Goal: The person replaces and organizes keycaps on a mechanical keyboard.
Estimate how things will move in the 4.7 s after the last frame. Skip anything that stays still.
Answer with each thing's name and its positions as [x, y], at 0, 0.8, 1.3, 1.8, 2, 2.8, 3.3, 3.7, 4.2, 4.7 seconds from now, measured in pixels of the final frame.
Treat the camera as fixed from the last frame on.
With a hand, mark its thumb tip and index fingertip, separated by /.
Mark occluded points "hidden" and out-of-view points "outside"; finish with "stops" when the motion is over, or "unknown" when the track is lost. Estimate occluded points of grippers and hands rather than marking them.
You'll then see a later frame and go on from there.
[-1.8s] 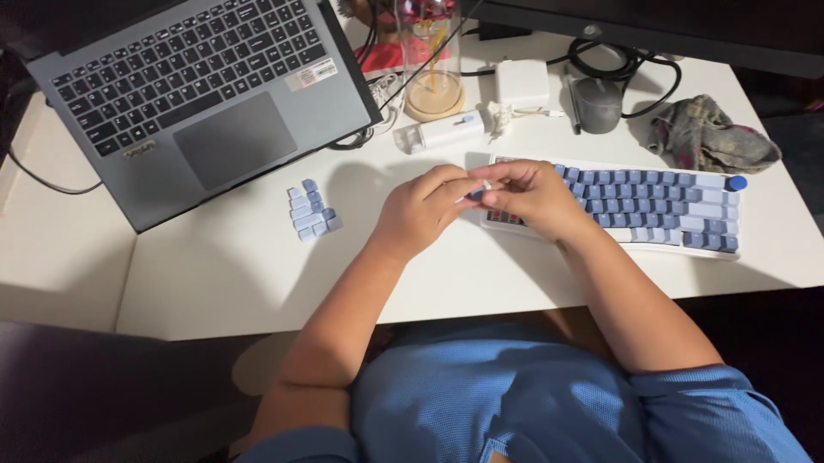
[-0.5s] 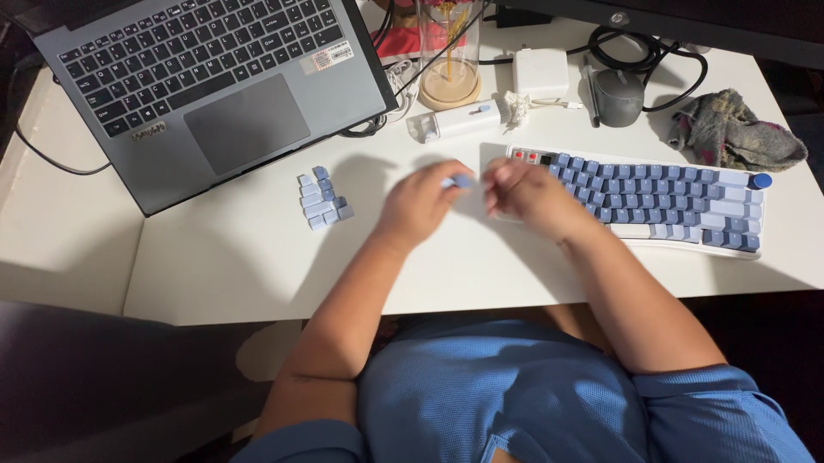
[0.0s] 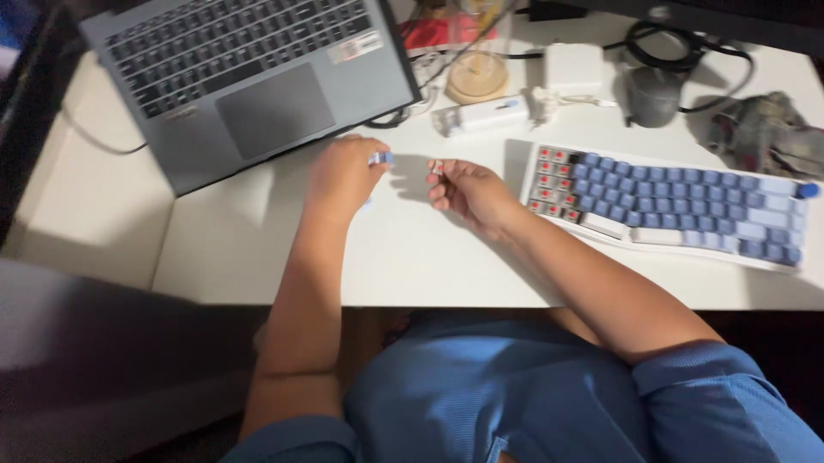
white mechanical keyboard with blue keys: [669, 208] [669, 208] [669, 208] [669, 208] [669, 208] [669, 208] [669, 208] [669, 208] [681, 220] [693, 228]
light blue ring keycap puller: [373, 159] [372, 158] [370, 156] [498, 217] [503, 210] [520, 189] [515, 179] [521, 137] [512, 167] [516, 178]
white key switch with red stem: [436, 167] [404, 153] [419, 152] [551, 213] [561, 222] [554, 201] [553, 186] hidden hidden hidden
blue keycap: [386, 158] hidden hidden [368, 165] stops
left hand: [386, 166]/[384, 154] [347, 159]/[350, 158] [387, 153]/[394, 145] [539, 213]/[547, 196] [551, 223]/[563, 207] [540, 199]/[537, 193] [542, 187]/[540, 183] [553, 140]/[558, 131] [547, 179]/[533, 171] [562, 190]/[546, 179]
right hand: [448, 162]/[428, 170] [415, 146]/[396, 153] [430, 149]/[418, 156] [568, 210]/[544, 224] [576, 218]/[555, 231] [558, 226]/[566, 190] [596, 201]/[596, 168] [641, 160]/[628, 146] [642, 173]/[667, 176] [667, 177]/[679, 178]

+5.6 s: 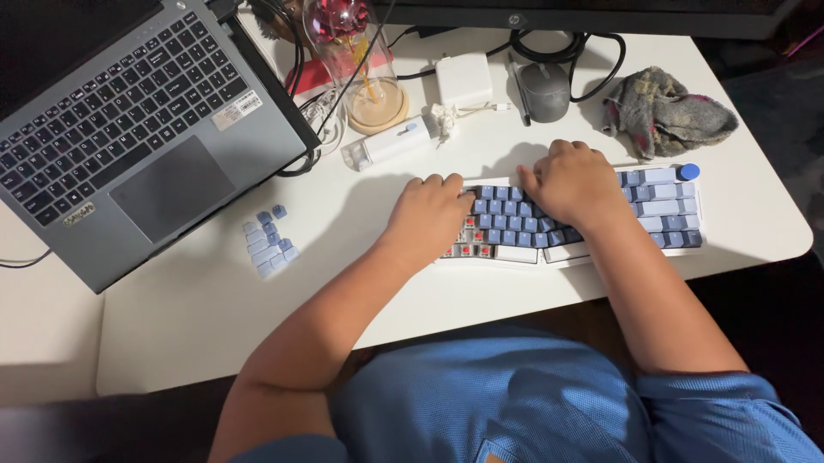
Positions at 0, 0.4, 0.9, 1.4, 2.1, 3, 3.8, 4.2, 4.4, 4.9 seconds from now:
light blue ring keycap puller: hidden hidden [422, 191] [431, 194] [444, 198] hidden hidden [450, 222] [432, 204] [444, 195]
white key switch with red stem: hidden hidden [470, 167] [544, 154] [510, 171] [480, 186] [476, 192] [473, 194] [477, 185] [489, 178]
left hand: [454, 210]/[466, 199] [456, 194]/[461, 192] [451, 185]/[456, 170] [455, 209]/[463, 206] [477, 196]/[473, 183] [463, 186]/[478, 181] [466, 194]/[478, 191] [457, 190]/[472, 201] [468, 193]/[473, 191] [480, 192]/[478, 174]
right hand: [520, 170]/[542, 182] [527, 165]/[543, 160] [504, 163]/[494, 141] [552, 151]/[546, 131] [521, 173]/[509, 144] [486, 208]/[480, 172] [479, 209]/[479, 182] [474, 208]/[478, 183] [479, 201]/[481, 180] [499, 185]/[491, 174]

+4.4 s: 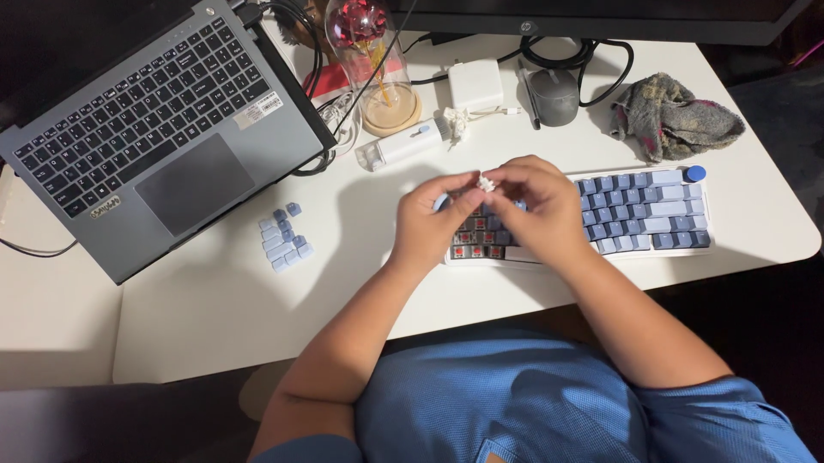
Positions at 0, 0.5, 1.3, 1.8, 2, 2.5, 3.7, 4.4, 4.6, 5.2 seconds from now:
light blue ring keycap puller: [440, 201] [453, 192] hidden hidden hidden hidden [498, 173] [485, 187] [488, 186] [488, 193]
left hand: [476, 190]/[481, 189] [488, 188]/[487, 171] [469, 191]/[472, 193] [468, 192]/[470, 195] [469, 193]/[472, 193] [474, 191]/[472, 192] [506, 184]/[522, 146] [490, 202]/[487, 177] [491, 202]/[486, 178] [491, 217]/[486, 189]
right hand: [487, 199]/[489, 178] [507, 183]/[498, 173] [516, 185]/[518, 179] [515, 184]/[517, 178] [514, 183]/[518, 178] [514, 182]/[517, 178] [504, 186]/[494, 206] [499, 236]/[505, 180] stops

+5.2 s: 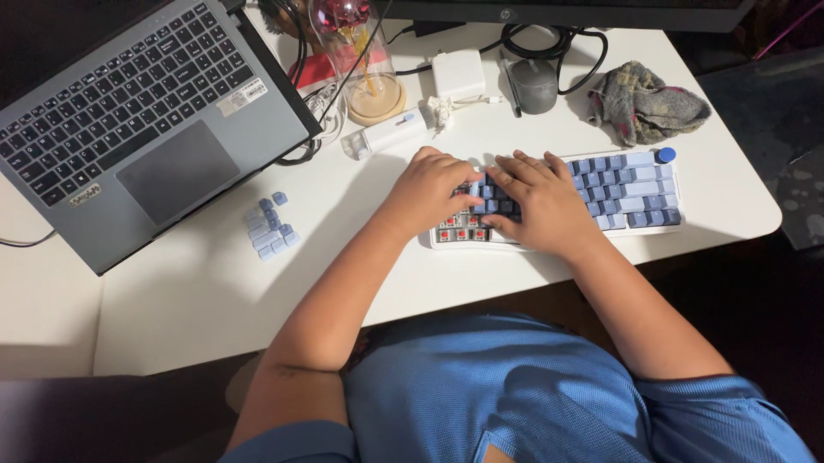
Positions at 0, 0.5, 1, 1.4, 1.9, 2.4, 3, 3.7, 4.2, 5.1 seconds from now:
light blue ring keycap puller: [475, 181] [473, 177] [470, 157] [472, 154] [459, 174] [475, 187] [472, 185] [478, 163] [477, 171] [487, 202]
blue keycap: hidden hidden [484, 179] [497, 168] [514, 160] [520, 155] [514, 157] hidden hidden hidden
blue keycap: hidden hidden hidden hidden hidden hidden hidden [492, 166] [495, 176] [535, 162]
left hand: [479, 205]/[473, 178] [477, 189]/[468, 166] [478, 163]/[467, 146] [479, 164]/[472, 148] [464, 177]/[454, 158] [482, 201]/[473, 179] [482, 203]/[471, 181] [488, 177]/[472, 147] [488, 186]/[469, 162] [494, 218]/[484, 194]
right hand: [488, 222]/[490, 167] [485, 222]/[488, 166] [487, 204]/[485, 160] [490, 182]/[487, 160] [515, 166]/[513, 155] [516, 159]/[511, 149] [510, 164]/[507, 152] [514, 154]/[505, 165] [500, 170]/[507, 206] [543, 148]/[537, 186]

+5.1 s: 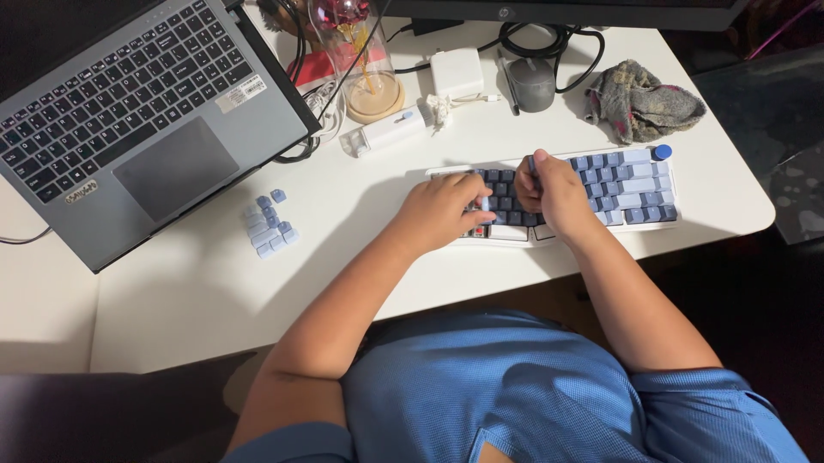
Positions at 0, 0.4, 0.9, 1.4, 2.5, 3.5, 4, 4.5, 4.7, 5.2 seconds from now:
light blue ring keycap puller: [484, 203] [488, 215] [464, 170] [445, 189] [294, 204] hidden hidden hidden hidden hidden
blue keycap: hidden hidden hidden hidden hidden [322, 212] [315, 218] [301, 206] [275, 194] [288, 199]
blue keycap: [532, 163] [532, 162] hidden hidden hidden [318, 198] [319, 199] [324, 187] [331, 178] [341, 175]
blue keycap: hidden hidden [475, 187] hidden [304, 199] [299, 199] [310, 198] [316, 184] [322, 173] [332, 169]
left hand: [491, 219]/[482, 195] [491, 229]/[485, 207] [474, 189]/[460, 162] [455, 202]/[442, 176] [295, 217]/[288, 206] [290, 218]/[284, 196] [295, 216]/[293, 193] [306, 218]/[293, 211] [279, 204]/[271, 192] [288, 207]/[281, 197]
right hand: [540, 150]/[534, 188] [538, 149]/[533, 186] [530, 156]/[507, 178] [452, 186]/[454, 205] [306, 187]/[300, 210] [318, 176]/[305, 204] [315, 177]/[297, 205] [325, 168]/[301, 191] [334, 158]/[308, 178] [347, 154]/[320, 171]

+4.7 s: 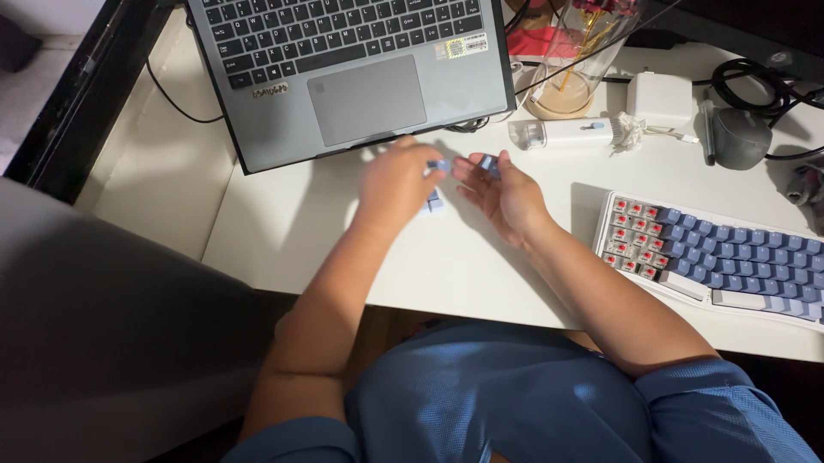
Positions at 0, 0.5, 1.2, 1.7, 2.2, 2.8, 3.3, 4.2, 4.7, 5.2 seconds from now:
blue keycap: [496, 170] [503, 170] [503, 170] [474, 156] hidden hidden [468, 161] [444, 186] [434, 183] [470, 177]
blue keycap: [487, 162] [495, 161] [495, 161] [467, 151] [466, 168] [462, 167] hidden hidden hidden hidden
left hand: [442, 177]/[439, 163] [435, 181]/[431, 170] [424, 166]/[432, 157] [410, 172]/[425, 154] [463, 182]/[464, 160] [456, 174]/[456, 161] [470, 176]/[458, 162] [426, 171]/[436, 169] [403, 176]/[409, 170] [452, 187]/[453, 171]
right hand: [506, 152]/[470, 161] [517, 152]/[482, 159] [516, 152]/[481, 159] [482, 138]/[451, 153] [480, 146]/[446, 164] [476, 150]/[452, 162] [474, 162]/[473, 171] [484, 197]/[464, 183] [466, 200]/[442, 182] [478, 168]/[448, 155]

